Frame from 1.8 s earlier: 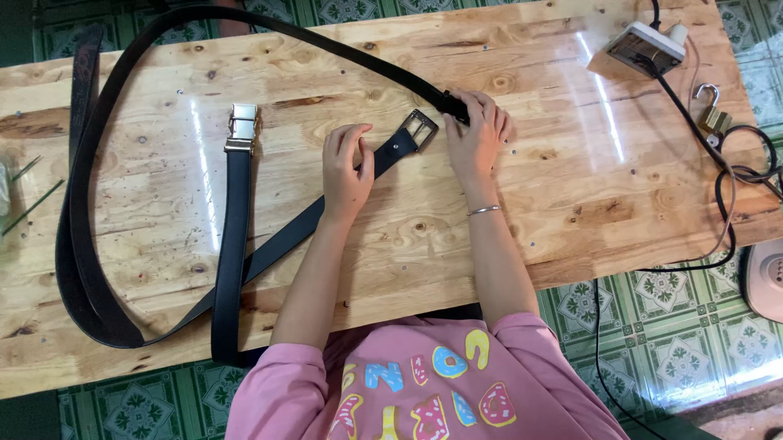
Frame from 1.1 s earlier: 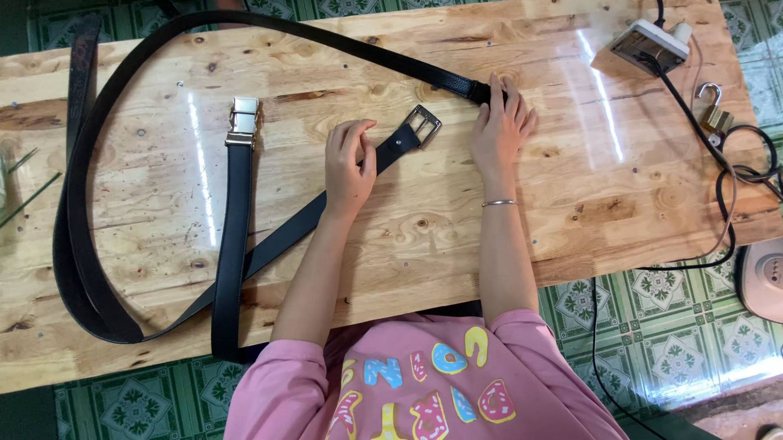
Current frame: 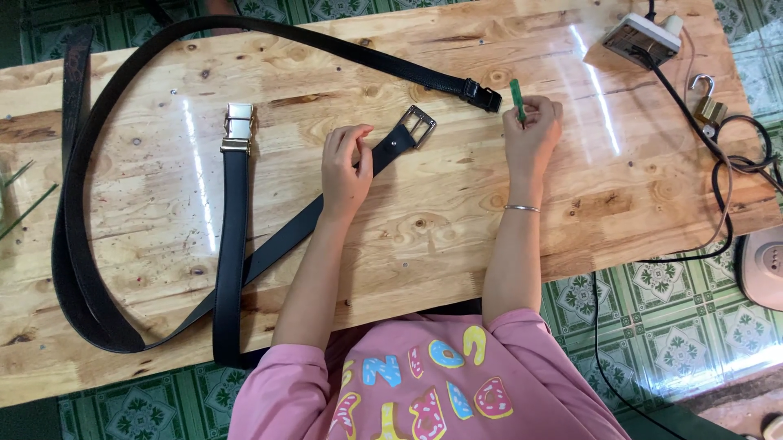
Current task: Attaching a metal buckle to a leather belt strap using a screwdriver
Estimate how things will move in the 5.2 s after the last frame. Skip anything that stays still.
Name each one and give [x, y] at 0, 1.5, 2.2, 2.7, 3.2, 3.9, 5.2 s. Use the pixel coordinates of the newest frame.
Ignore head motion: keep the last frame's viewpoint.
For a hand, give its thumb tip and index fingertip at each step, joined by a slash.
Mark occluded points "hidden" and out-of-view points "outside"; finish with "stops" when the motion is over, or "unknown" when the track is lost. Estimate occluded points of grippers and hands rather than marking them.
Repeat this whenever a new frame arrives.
left hand: [359, 140]/[372, 131] [361, 142]/[373, 131] [361, 143]/[373, 132] [359, 139]/[374, 133] [359, 139]/[374, 133] [412, 169]/[415, 149] [420, 168]/[410, 134]
right hand: [513, 114]/[522, 101] [533, 98]/[562, 83] [529, 96]/[546, 87] [522, 104]/[529, 98] [515, 112]/[520, 96] [418, 129]/[407, 118] [430, 122]/[428, 117]

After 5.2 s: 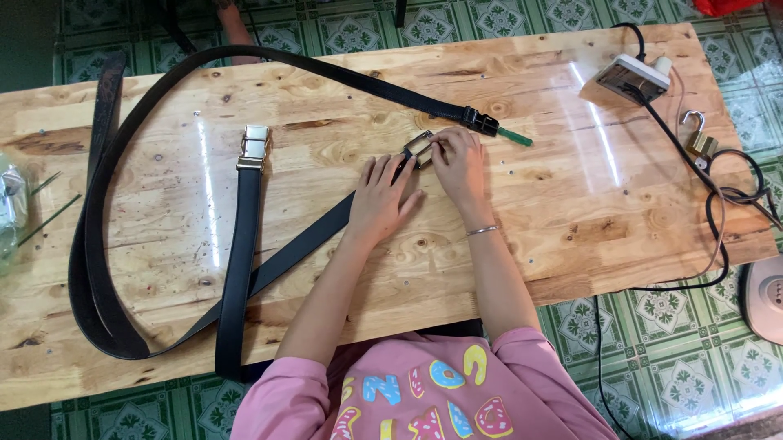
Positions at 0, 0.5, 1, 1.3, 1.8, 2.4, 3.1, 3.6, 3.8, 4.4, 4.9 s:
right hand: [433, 148]/[430, 143] [434, 147]/[428, 142] [429, 145]/[432, 139] [426, 145]/[432, 141] [427, 146]/[431, 142] [428, 146]/[431, 143] [432, 149]/[429, 144] [427, 156]/[423, 147] stops

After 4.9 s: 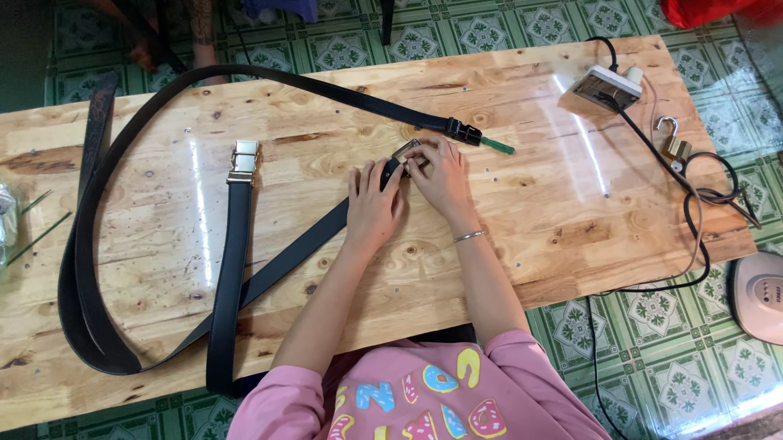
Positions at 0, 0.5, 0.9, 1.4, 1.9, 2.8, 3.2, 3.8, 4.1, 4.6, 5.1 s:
right hand: [408, 164]/[407, 160] [408, 163]/[406, 160] [405, 166]/[401, 161] [409, 161]/[407, 155] [418, 149]/[423, 146] [419, 153]/[416, 147] [428, 159]/[414, 144] [415, 148]/[423, 142] [418, 147]/[426, 145] [411, 150]/[423, 139] [417, 143]/[414, 144]

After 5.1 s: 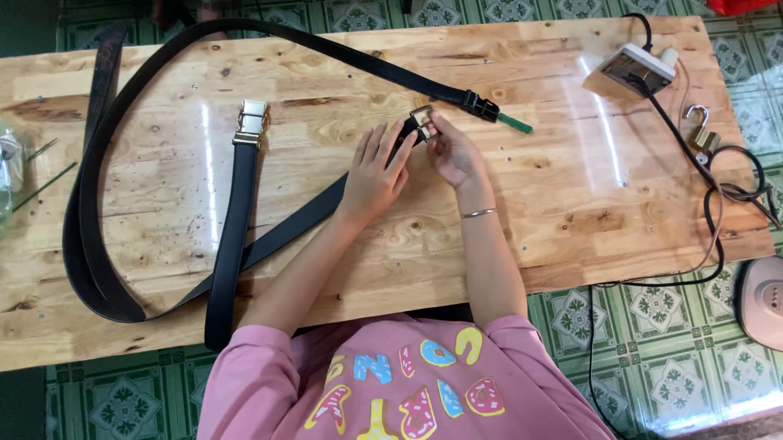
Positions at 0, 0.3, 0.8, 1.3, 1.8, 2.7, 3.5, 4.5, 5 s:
left hand: [403, 159]/[421, 133] [396, 157]/[415, 135] [386, 158]/[379, 127] [376, 148]/[377, 118] [378, 150]/[387, 135] [374, 146]/[386, 131] [365, 146]/[375, 135] [357, 146]/[369, 135] [356, 145]/[368, 135]
right hand: [432, 113]/[428, 115] [417, 120]/[412, 126] [436, 108]/[439, 108] [432, 116]/[450, 103] [480, 89]/[471, 85] [488, 120]/[502, 94] [510, 126]/[512, 113] [508, 126]/[513, 114] [515, 121]/[513, 114]

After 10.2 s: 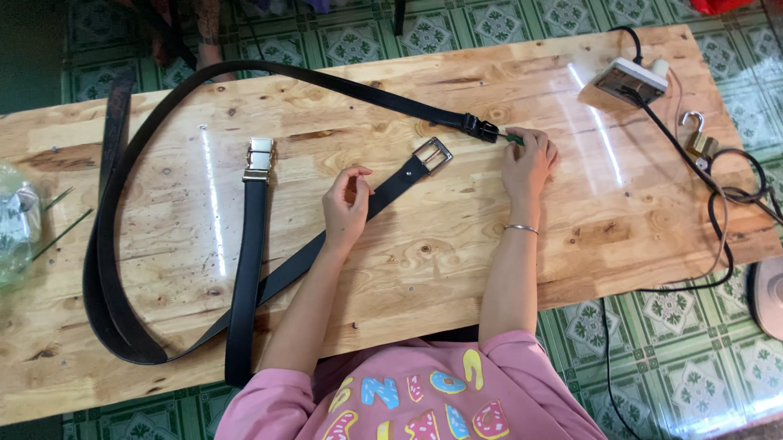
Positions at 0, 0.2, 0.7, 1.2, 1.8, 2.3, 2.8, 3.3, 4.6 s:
green-handled screwdriver: [513, 138] [512, 137] [513, 138] [549, 113] [437, 149] [428, 154] [432, 151] [436, 149] [434, 157]
left hand: [361, 178]/[372, 175] [359, 177]/[366, 168] [336, 185]/[330, 144] [332, 179]/[349, 160] [351, 177]/[341, 151] [385, 192]/[391, 187] [385, 192]/[392, 186] [419, 208]/[417, 170] [416, 205]/[409, 180]
right hand: [510, 147]/[508, 135] [510, 148]/[508, 135] [511, 148]/[519, 139] [544, 126]/[566, 113] [446, 134]/[436, 142] [435, 138]/[431, 148] [442, 137]/[436, 141] [446, 135]/[438, 137] [424, 150]/[421, 146]

